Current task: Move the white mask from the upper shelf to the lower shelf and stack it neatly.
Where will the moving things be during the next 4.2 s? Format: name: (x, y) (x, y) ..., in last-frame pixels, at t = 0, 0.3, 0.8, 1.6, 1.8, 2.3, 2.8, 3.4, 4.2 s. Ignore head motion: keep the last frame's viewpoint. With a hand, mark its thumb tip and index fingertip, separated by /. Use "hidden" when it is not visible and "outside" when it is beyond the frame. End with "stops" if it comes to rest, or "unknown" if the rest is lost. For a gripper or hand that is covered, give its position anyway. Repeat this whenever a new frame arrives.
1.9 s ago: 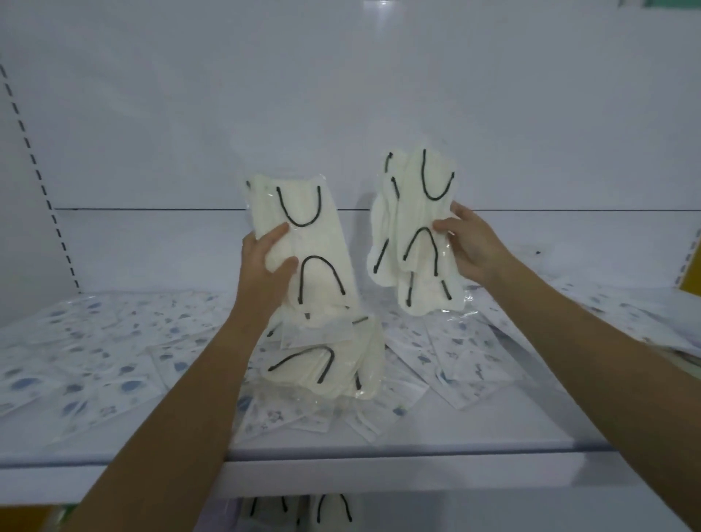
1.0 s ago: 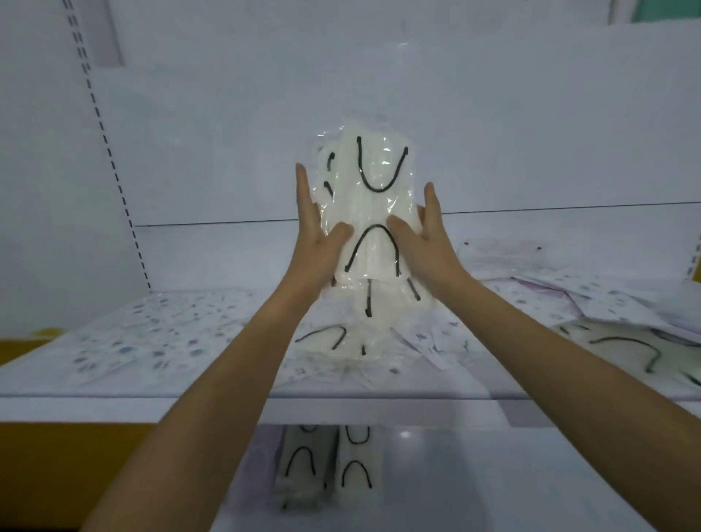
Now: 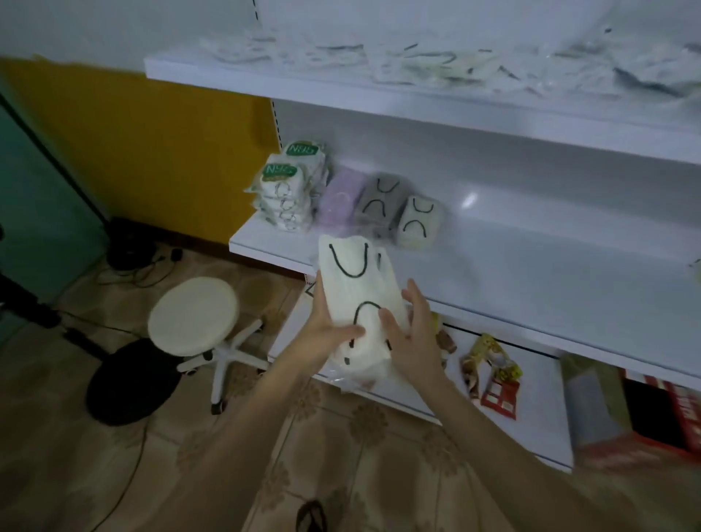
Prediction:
stack of white masks: (359, 302) (365, 286) (425, 196) (421, 202) (422, 199) (413, 203) stops
stack of white masks: (438, 66) (438, 66) (438, 66) (438, 66) (438, 66) (438, 66) (438, 66) (438, 66) (477, 69)
left hand: (368, 330)/(334, 264) (362, 310)/(337, 257) (420, 223)/(409, 200) (417, 248)/(415, 211) (419, 246)/(417, 208) (374, 276)/(371, 250) (315, 186)/(325, 164) (358, 24)/outside (441, 29)/(448, 17)
right hand: (380, 309)/(408, 278) (374, 312)/(401, 286) (432, 218)/(450, 204) (419, 221)/(436, 212) (423, 221)/(441, 209) (397, 268)/(405, 245) (368, 187)/(366, 157) outside (491, 56)/(512, 21)

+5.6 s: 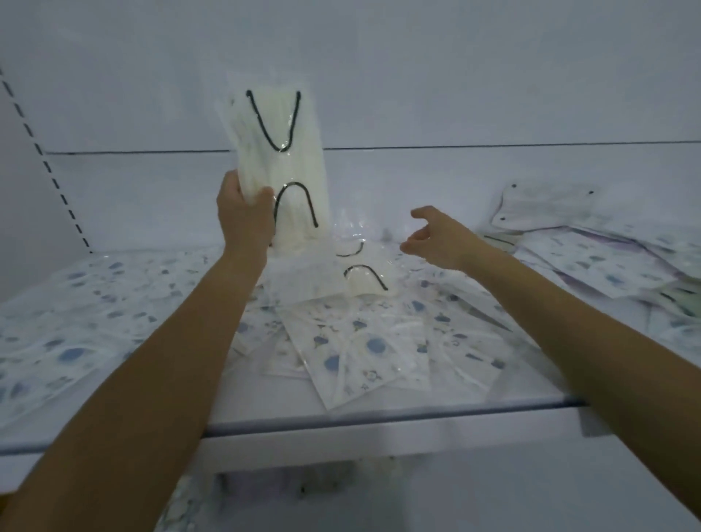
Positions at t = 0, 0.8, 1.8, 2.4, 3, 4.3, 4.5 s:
stack of white masks: (282, 170) (281, 195) (307, 142) (492, 176) (573, 194) outside outside
wrapped white mask: (361, 269) (428, 163) hidden hidden hidden hidden hidden
left hand: (264, 192)/(258, 182) (256, 204)/(251, 160) (299, 149)/(274, 121) (468, 181)/(460, 138) (554, 190)/(541, 162) outside outside
right hand: (397, 242)/(407, 212) (426, 190)/(429, 167) (325, 178)/(321, 171) (684, 221)/(673, 217) outside/(700, 246) outside outside

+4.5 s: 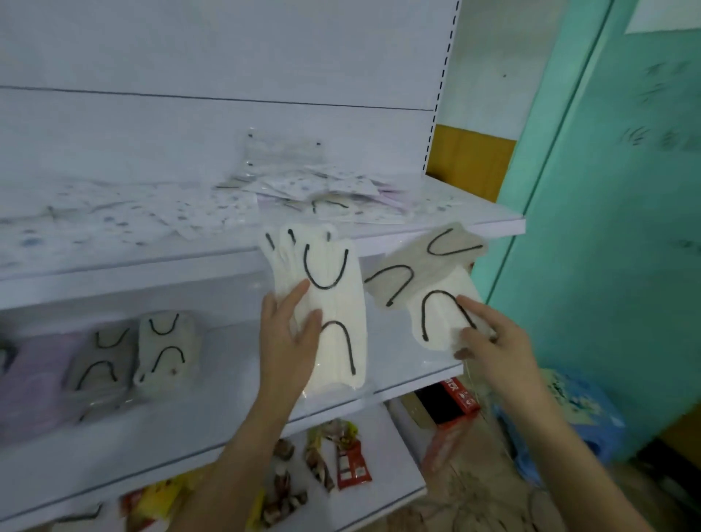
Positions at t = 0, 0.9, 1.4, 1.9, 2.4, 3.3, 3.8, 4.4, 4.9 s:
stack of white masks: (326, 307) (246, 233) (230, 194) (222, 168) (200, 247) (156, 503) (152, 348) (161, 342) (168, 357)
bunch of gray masks: (422, 263) hidden hidden (330, 199) hidden hidden hidden hidden hidden
wrapped white mask: (444, 313) (324, 205) (306, 134) hidden hidden hidden hidden hidden hidden
left hand: (317, 305)/(310, 276) (245, 241)/(216, 219) (221, 176)/(197, 169) (234, 179)/(202, 161) (210, 252)/(146, 218) outside/(116, 492) (128, 396)/(125, 371) (143, 372)/(142, 357) (122, 413)/(119, 387)
right hand: (464, 327)/(455, 293) (325, 202)/(328, 181) (325, 150)/(327, 112) (358, 262)/(351, 196) (304, 190)/(293, 163) outside/(185, 492) (162, 375)/(173, 349) (169, 358)/(190, 343) (190, 402)/(203, 366)

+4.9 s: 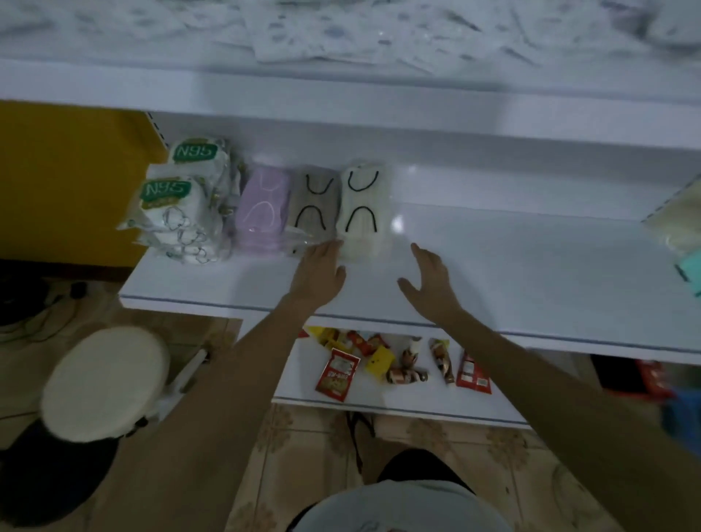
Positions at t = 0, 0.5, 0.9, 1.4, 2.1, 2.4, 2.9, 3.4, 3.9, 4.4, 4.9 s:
left hand: (340, 265)/(337, 239) (492, 242)/(493, 207) outside outside outside outside outside outside outside outside outside
right hand: (399, 278)/(415, 245) (581, 259)/(561, 216) outside outside outside outside outside outside/(524, 21) outside outside outside

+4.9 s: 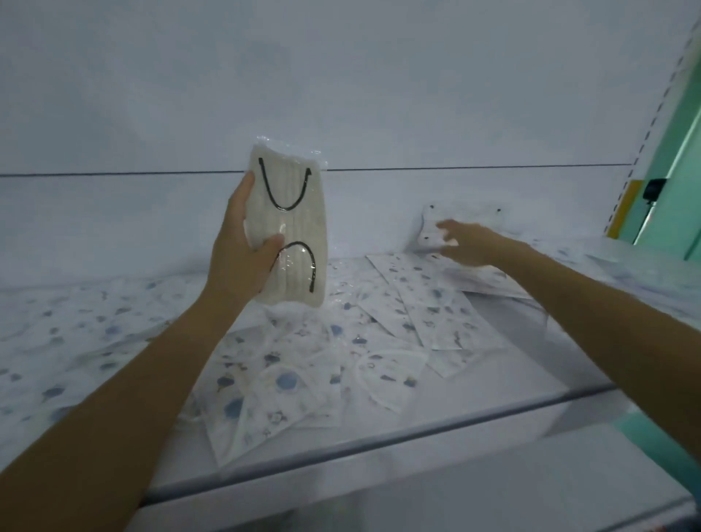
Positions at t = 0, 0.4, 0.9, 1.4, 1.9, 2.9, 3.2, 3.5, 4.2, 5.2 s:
bunch of gray masks: (287, 225) (330, 213) (369, 215) (399, 210) (383, 215) (488, 177) (532, 196) (509, 208) (463, 211) (412, 167)
wrapped gray mask: hidden (437, 257) (437, 257) (437, 257) (474, 201) hidden hidden hidden hidden hidden
left hand: (278, 233)/(253, 173) (320, 223)/(297, 165) (363, 219)/(339, 167) (398, 218)/(368, 180) (380, 221)/(359, 181) (471, 185)/(464, 141) (516, 201)/(511, 168) (499, 210)/(488, 178) (454, 220)/(437, 181) (404, 182)/(385, 129)
right hand: (441, 247)/(438, 229) (491, 261)/(474, 236) (477, 214)/(472, 174) (464, 221)/(460, 186) (485, 190)/(484, 166) (579, 199)/(571, 168) (675, 246)/(656, 235) (604, 291)/(569, 248) (576, 223)/(546, 218) (433, 296)/(405, 269)

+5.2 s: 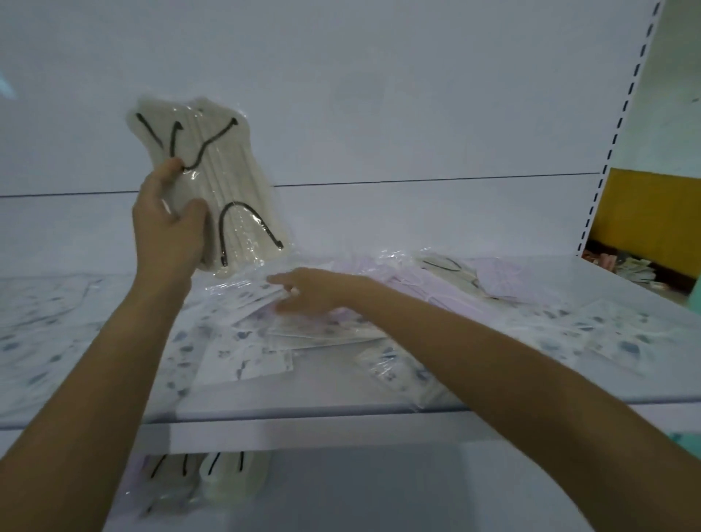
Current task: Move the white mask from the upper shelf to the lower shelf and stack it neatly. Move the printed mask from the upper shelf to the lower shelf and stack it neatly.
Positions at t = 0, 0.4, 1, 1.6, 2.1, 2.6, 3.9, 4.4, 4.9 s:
bunch of gray masks: (214, 186) (334, 209) (322, 261) (308, 224) (282, 233) outside (174, 445) (128, 456) (122, 470)
wrapped gray mask: (455, 274) (455, 274) (439, 277) (450, 289) (427, 200) hidden hidden hidden hidden
wrapped purple masks: (427, 287) (433, 302) (320, 322) stops
left hand: (193, 201)/(176, 156) (311, 211)/(309, 175) (305, 266)/(300, 240) (290, 236)/(282, 206) (261, 241)/(250, 207) outside (160, 454)/(163, 450) (95, 484)/(106, 466) outside
right hand: (275, 305)/(270, 279) (446, 299)/(449, 281) (449, 288)/(454, 288) (452, 253)/(451, 232) (443, 202)/(432, 172) outside (178, 464)/(190, 450) (127, 501)/(138, 472) outside

